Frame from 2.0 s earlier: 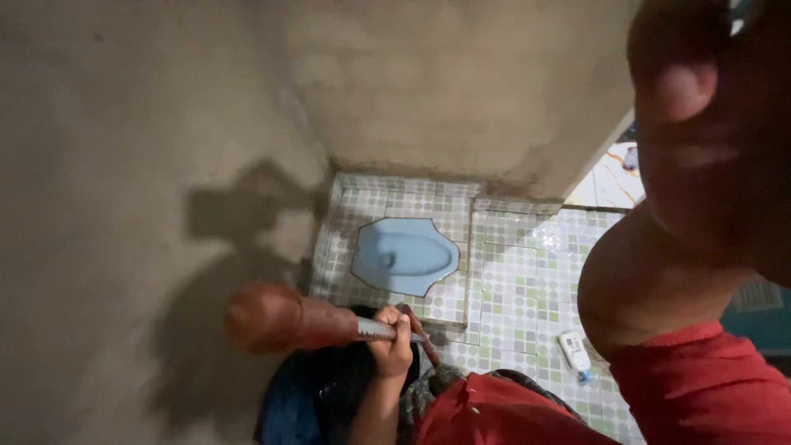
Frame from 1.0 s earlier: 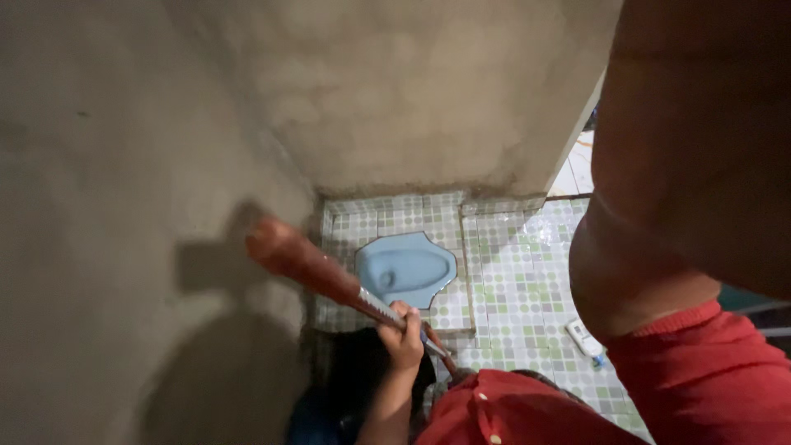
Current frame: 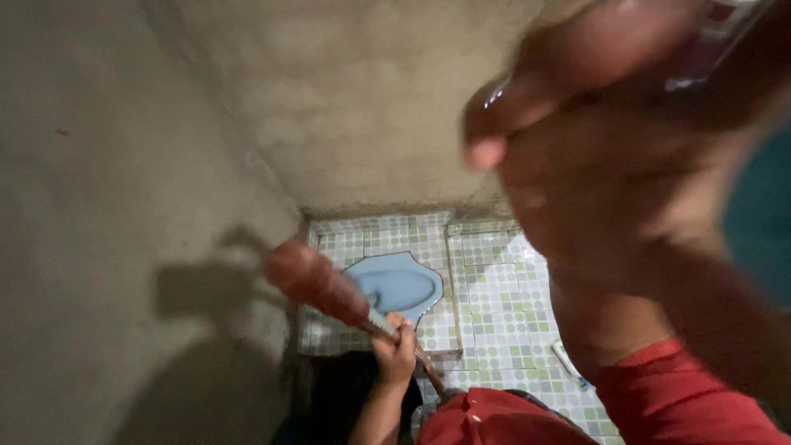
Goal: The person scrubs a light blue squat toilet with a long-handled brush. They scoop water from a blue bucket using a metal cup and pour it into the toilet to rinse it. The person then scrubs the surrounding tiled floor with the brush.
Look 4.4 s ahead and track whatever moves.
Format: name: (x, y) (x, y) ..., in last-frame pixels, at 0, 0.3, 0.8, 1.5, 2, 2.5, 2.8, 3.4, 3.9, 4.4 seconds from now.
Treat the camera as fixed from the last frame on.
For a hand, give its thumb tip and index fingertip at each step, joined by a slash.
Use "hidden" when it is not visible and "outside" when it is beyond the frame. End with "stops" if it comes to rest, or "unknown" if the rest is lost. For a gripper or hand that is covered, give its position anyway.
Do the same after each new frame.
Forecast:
long-handled red scrub brush: (384, 325) (388, 322) (378, 301) (375, 323) (379, 297) (378, 318) (400, 297) (395, 283) (456, 296) (423, 308)
left hand: (409, 323)/(406, 334) (414, 318)/(409, 334) (406, 301)/(403, 313) (403, 321)/(398, 334) (407, 294)/(403, 305) (406, 318)/(402, 326) (423, 297)/(418, 304) (400, 284)/(398, 285) (483, 291)/(474, 298) (417, 292)/(416, 301)
right hand: (605, 211)/(627, 49) (667, 211)/(712, 30) (648, 252)/(669, 94) (714, 210)/(756, 7) (646, 258)/(663, 95) (658, 240)/(635, 54) (523, 328)/(397, 169) (435, 288)/(432, 283) (463, 313)/(477, 303) (476, 316)/(468, 323)

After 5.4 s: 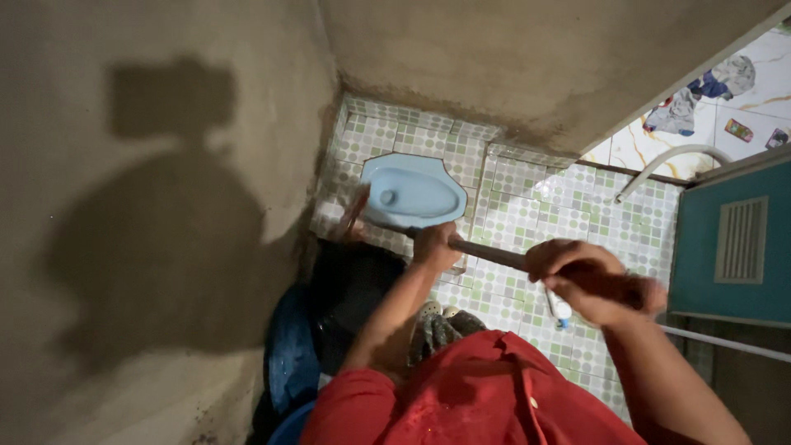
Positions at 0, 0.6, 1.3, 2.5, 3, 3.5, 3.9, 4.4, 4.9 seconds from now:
long-handled red scrub brush: (463, 246) (445, 208) (457, 227) (444, 229) (551, 239) (451, 234) (535, 249) (483, 258) (535, 265)
left hand: (455, 241)/(450, 243) (438, 192)/(432, 195) (449, 213)/(444, 217) (433, 224)/(432, 220) (537, 246)/(537, 239) (433, 229)/(434, 226) (526, 244)/(523, 242) (474, 245)/(467, 246) (535, 255)/(520, 256)
right hand: (546, 285)/(554, 281) (543, 261)/(503, 256) (546, 248)/(545, 246) (519, 291)/(504, 285) (618, 279)/(624, 296) (505, 293)/(511, 286) (587, 297)/(591, 307) (538, 310)/(571, 319) (587, 328)/(589, 314)

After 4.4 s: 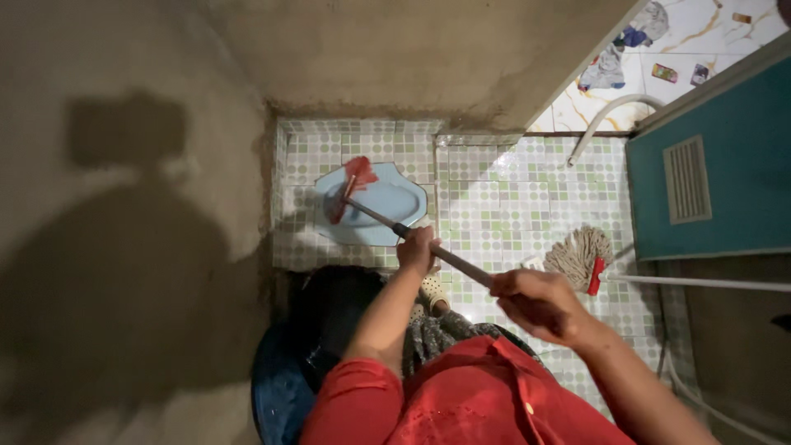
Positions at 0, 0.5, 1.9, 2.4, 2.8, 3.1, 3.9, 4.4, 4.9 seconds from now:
long-handled red scrub brush: (442, 255) (491, 251) (406, 213) (398, 199) (386, 217) (422, 193) (430, 224) (391, 228) (441, 221)
left hand: (438, 239)/(432, 242) (495, 236)/(481, 240) (416, 193)/(404, 197) (402, 184)/(393, 188) (393, 190)/(385, 193) (435, 173)/(429, 174) (441, 189)/(429, 181) (382, 210)/(376, 208) (450, 185)/(445, 182)
right hand: (496, 303)/(527, 306) (543, 311)/(543, 296) (435, 253)/(439, 249) (415, 222)/(421, 213) (413, 254)/(419, 250) (448, 236)/(431, 233) (440, 269)/(422, 267) (423, 281)/(438, 274) (460, 278)/(454, 273)

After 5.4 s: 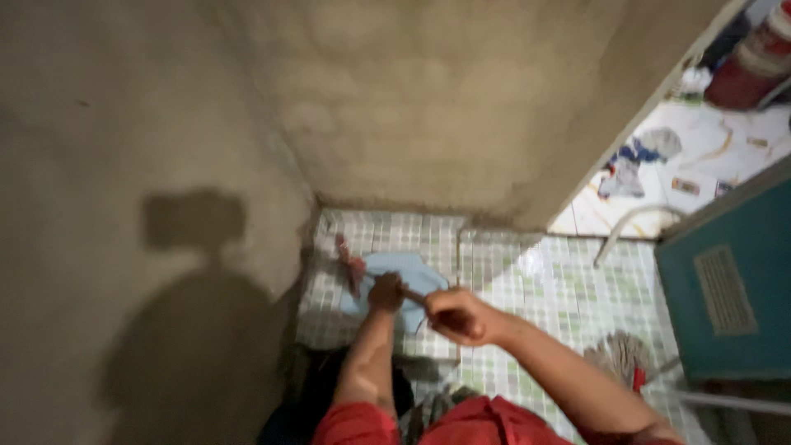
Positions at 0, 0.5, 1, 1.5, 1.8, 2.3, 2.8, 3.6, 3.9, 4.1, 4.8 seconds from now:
long-handled red scrub brush: (410, 295) (475, 274) (428, 286) (421, 288) (424, 292) (461, 288) (472, 296) (431, 298) (493, 294) (493, 305) (473, 298)
left hand: (408, 278)/(400, 278) (471, 281)/(469, 277) (421, 289)/(418, 287) (422, 290)/(416, 284) (430, 292)/(420, 290) (464, 289)/(459, 291) (467, 295)/(467, 293) (421, 299)/(420, 297) (497, 297)/(494, 298) (492, 305)/(489, 303) (478, 295)/(466, 294)
right hand: (431, 324)/(440, 321) (506, 298)/(520, 302) (502, 302)/(472, 304) (460, 316)/(472, 317) (457, 319)/(467, 322) (523, 328)/(496, 321) (506, 321)/(514, 323) (478, 341)/(471, 331) (522, 333)/(513, 321) (522, 338)/(515, 324) (508, 327)/(506, 320)

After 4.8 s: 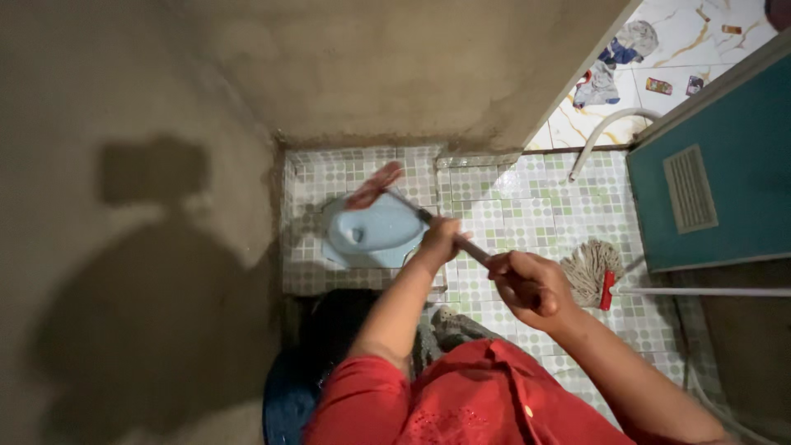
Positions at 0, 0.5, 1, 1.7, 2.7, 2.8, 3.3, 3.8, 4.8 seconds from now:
long-handled red scrub brush: (463, 244) (456, 251) (399, 247) (391, 230) (376, 225) (384, 235) (378, 221) (410, 233) (448, 224)
left hand: (468, 235)/(456, 235) (456, 245)/(449, 245) (403, 238)/(393, 242) (390, 205)/(383, 212) (380, 209)/(373, 217) (385, 230)/(379, 230) (377, 199)/(366, 202) (405, 231)/(402, 232) (446, 191)/(443, 200)
right hand: (504, 281)/(502, 275) (494, 287)/(490, 283) (453, 265)/(444, 263) (470, 275)/(441, 274) (441, 232)/(429, 229) (443, 225)/(430, 219) (430, 259)/(408, 256) (469, 212)/(461, 203) (498, 282)/(486, 277)

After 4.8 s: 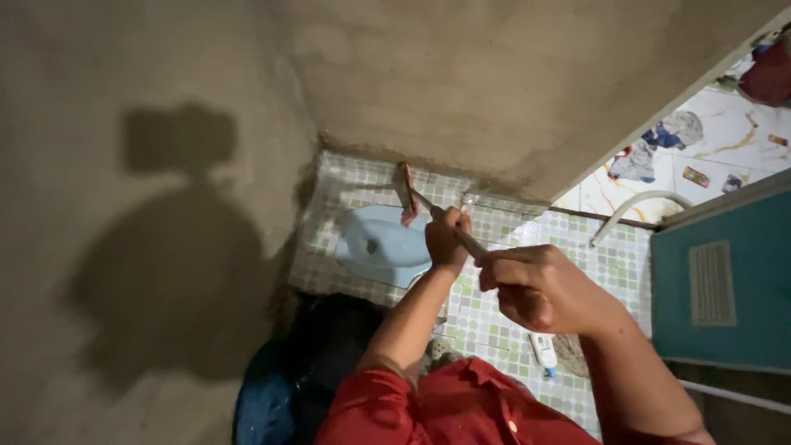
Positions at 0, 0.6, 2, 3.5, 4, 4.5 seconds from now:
long-handled red scrub brush: (465, 240) (464, 254) (454, 255) (463, 263) (462, 281) (464, 296)
left hand: (466, 212)/(461, 220) (467, 223)/(466, 227) (458, 228)/(453, 231) (456, 263)/(455, 260) (468, 271)/(456, 285) (472, 283)/(464, 291)
right hand: (508, 296)/(498, 289) (510, 359)/(510, 329) (493, 329)/(489, 317) (520, 319)/(539, 304) (497, 342)/(511, 332) (516, 382)/(534, 362)

